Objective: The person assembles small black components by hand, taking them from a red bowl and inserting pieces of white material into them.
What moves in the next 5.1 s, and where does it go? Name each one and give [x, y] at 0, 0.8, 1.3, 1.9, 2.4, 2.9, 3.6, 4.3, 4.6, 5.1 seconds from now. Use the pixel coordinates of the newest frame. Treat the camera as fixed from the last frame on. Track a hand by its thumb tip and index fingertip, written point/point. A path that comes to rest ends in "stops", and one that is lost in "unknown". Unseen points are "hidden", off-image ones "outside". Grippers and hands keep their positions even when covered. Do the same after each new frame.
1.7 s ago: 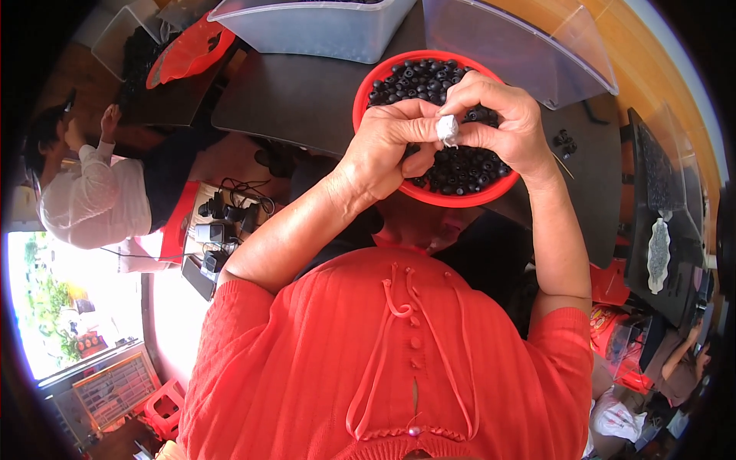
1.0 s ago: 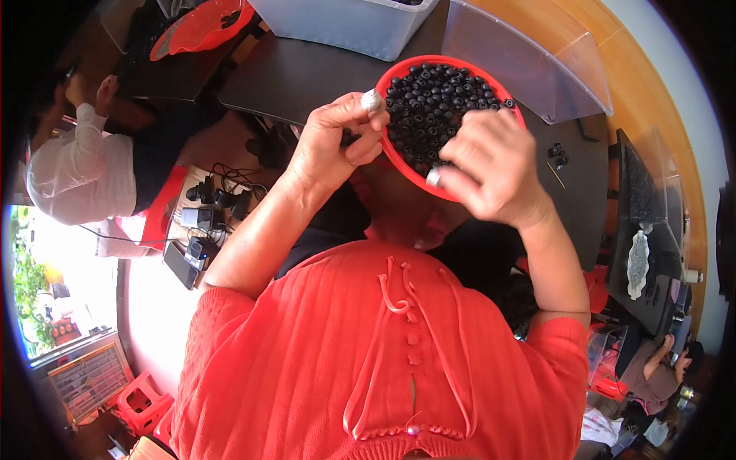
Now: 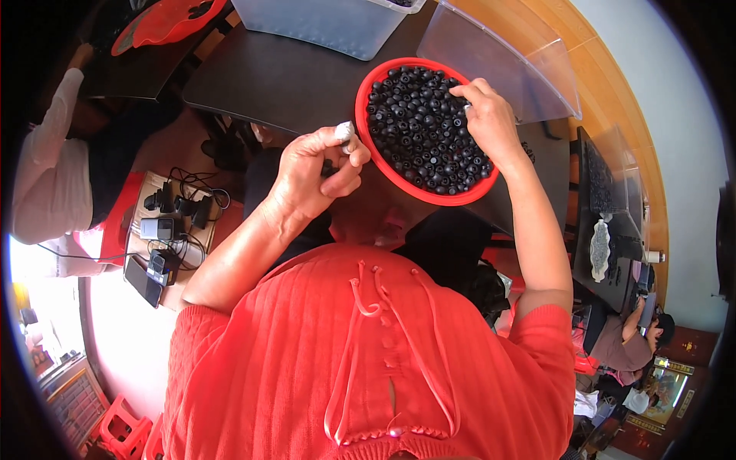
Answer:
handful of small black components: [329, 168] [334, 171] [331, 172] [348, 158] [349, 158] [389, 158] [373, 150] [381, 150] [410, 151] [409, 144]
small black component: hidden hidden hidden hidden [419, 132] [438, 127] [405, 132] hidden hidden hidden
left hand: [339, 126]/[351, 154] [349, 129]/[359, 161] [352, 140]/[357, 150] [372, 110]/[385, 129] [381, 124]/[396, 128] [424, 115]/[426, 133] [404, 112]/[404, 131] [405, 109]/[418, 125] [439, 116]/[439, 137] [437, 109]/[435, 129]
right hand: [472, 107]/[458, 92] [440, 146]/[432, 134] [416, 151]/[414, 136] [417, 148]/[418, 136] [423, 140]/[425, 131] [440, 136]/[441, 121] [455, 146]/[451, 134] [456, 134]/[457, 121] [457, 131]/[456, 117] [452, 120]/[453, 105]

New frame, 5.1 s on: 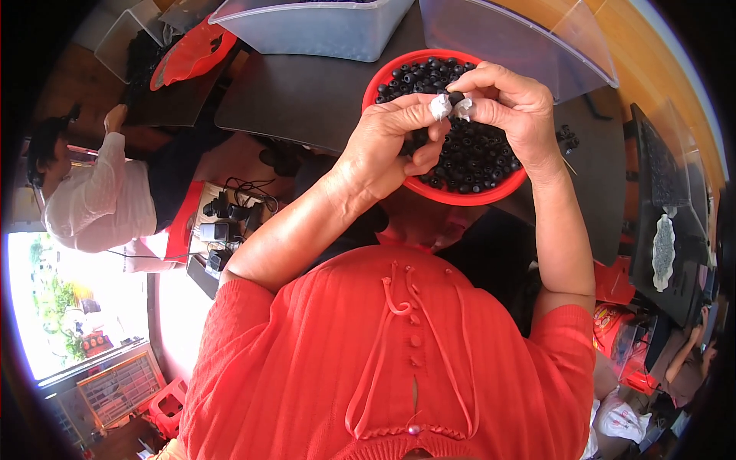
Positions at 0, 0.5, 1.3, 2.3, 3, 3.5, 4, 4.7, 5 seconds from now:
handful of small black components: [414, 141] [410, 142] [399, 142] hidden hidden hidden hidden hidden hidden
left hand: [436, 99]/[441, 121] [437, 102]/[441, 117] [429, 104]/[428, 118] [386, 64]/[380, 50] [385, 145]/[379, 130] [443, 184]/[449, 112] [486, 179]/[521, 157] [448, 132]/[460, 106] [433, 128]/[423, 73]
right hand: [460, 108]/[455, 91] [454, 116]/[446, 97] [460, 108]/[449, 81] [459, 107]/[457, 87] [491, 124]/[483, 101] [498, 164]/[487, 121] [503, 84]/[506, 74] [503, 93]/[504, 82] [492, 95]/[489, 78]

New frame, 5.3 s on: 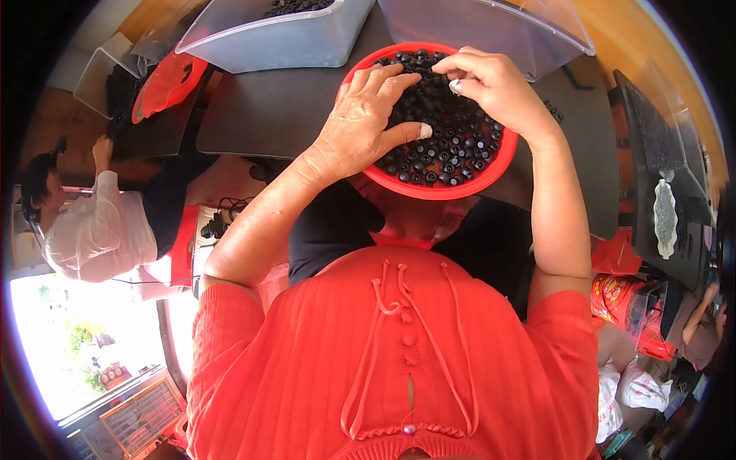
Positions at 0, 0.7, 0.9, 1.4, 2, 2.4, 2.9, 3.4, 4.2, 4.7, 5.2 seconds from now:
handful of small black components: hidden hidden hidden hidden hidden hidden hidden hidden [376, 128] [364, 137] [372, 141]
left hand: [423, 133]/[414, 77] [403, 108]/[404, 83] [425, 115]/[417, 102] [439, 113]/[441, 112] [428, 96]/[425, 98] [413, 83]/[416, 87] [423, 93]/[428, 102] [391, 108]/[391, 114] [377, 101]/[392, 100] [368, 103]/[378, 108] [385, 108]/[395, 111]
right hand: [451, 85]/[442, 73] [466, 123]/[464, 111] [461, 114]/[458, 105] [448, 101]/[444, 98] [442, 106]/[424, 87] [433, 95]/[429, 80] [434, 108]/[430, 92] [463, 122]/[448, 105] [453, 127]/[448, 118] [438, 140]/[427, 123] [430, 122]/[419, 105]

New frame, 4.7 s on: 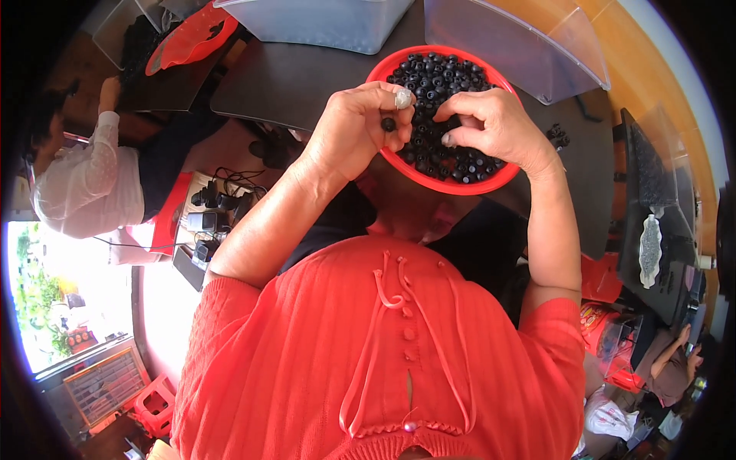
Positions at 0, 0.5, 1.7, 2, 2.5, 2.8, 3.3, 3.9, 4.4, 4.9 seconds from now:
handful of small black components: [389, 124] [395, 130] [421, 109] [434, 111] [441, 118] [441, 122] [434, 119] [424, 121] [389, 119] [388, 104]
left hand: [400, 93]/[407, 100] [415, 101]/[422, 106] [404, 57]/[439, 77] [409, 55]/[457, 80] [420, 49]/[466, 84] [430, 65]/[466, 95] [446, 90]/[460, 104] [449, 89]/[450, 109] [412, 87]/[411, 106] [378, 73]/[402, 87]
right hand: [454, 142]/[447, 125] [452, 123]/[446, 105] [446, 109]/[459, 86] [448, 103]/[441, 88] [452, 115]/[449, 104] [469, 103]/[468, 95] [464, 100]/[459, 88] [456, 108]/[463, 92] [478, 102]/[473, 88] [464, 106]/[460, 96]

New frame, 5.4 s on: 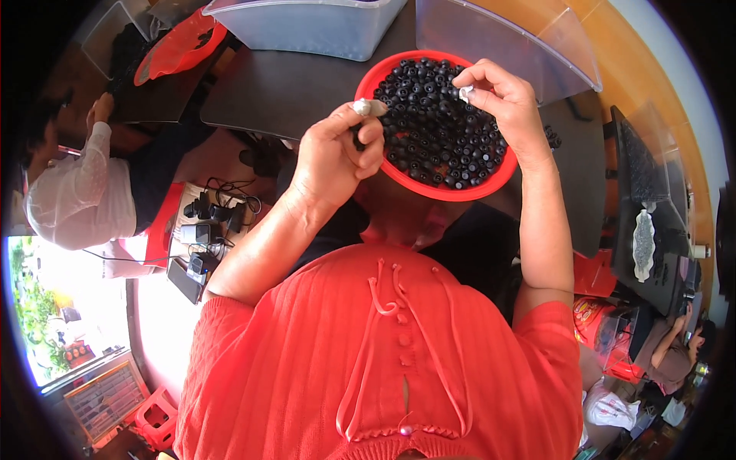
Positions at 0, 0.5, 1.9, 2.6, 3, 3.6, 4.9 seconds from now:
handful of small black components: [358, 135] [419, 132] [411, 129] [387, 117] [384, 118] [382, 124] [414, 137]
small black component: [459, 90] [458, 106] [449, 99] hidden hidden hidden hidden
left hand: [358, 104]/[382, 111] [447, 108]/[446, 111] [431, 95]/[437, 113] [398, 82]/[408, 106] [395, 83]/[400, 108] [393, 89]/[407, 99] [443, 98]/[443, 113]
right hand: [467, 95]/[461, 86] [471, 102]/[459, 84] [458, 110]/[459, 93] [452, 116]/[445, 105] [450, 112]/[443, 105] [453, 110]/[447, 105] [449, 114]/[447, 99]

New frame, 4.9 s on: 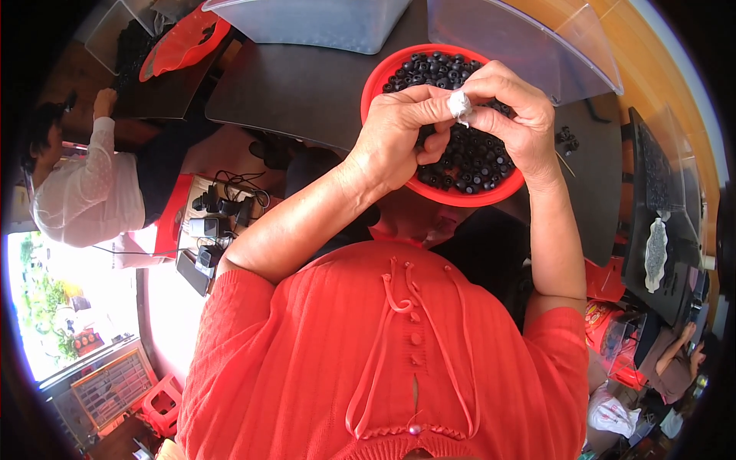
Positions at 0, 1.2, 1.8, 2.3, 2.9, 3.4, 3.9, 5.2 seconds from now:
small black component: hidden hidden hidden [435, 87] [451, 120] hidden hidden [435, 147]
left hand: [456, 95]/[456, 111] outside [386, 105]/[375, 87] [405, 162]/[393, 135] [437, 112]/[443, 125] [403, 104]/[403, 114] [411, 100]/[421, 108] [448, 95]/[462, 118]
right hand: [462, 112]/[461, 96] [434, 129]/[433, 102] [461, 84]/[459, 77] [441, 90]/[432, 82] [450, 128]/[449, 111] [464, 119]/[458, 101] [459, 119]/[460, 101] [447, 122]/[469, 110]

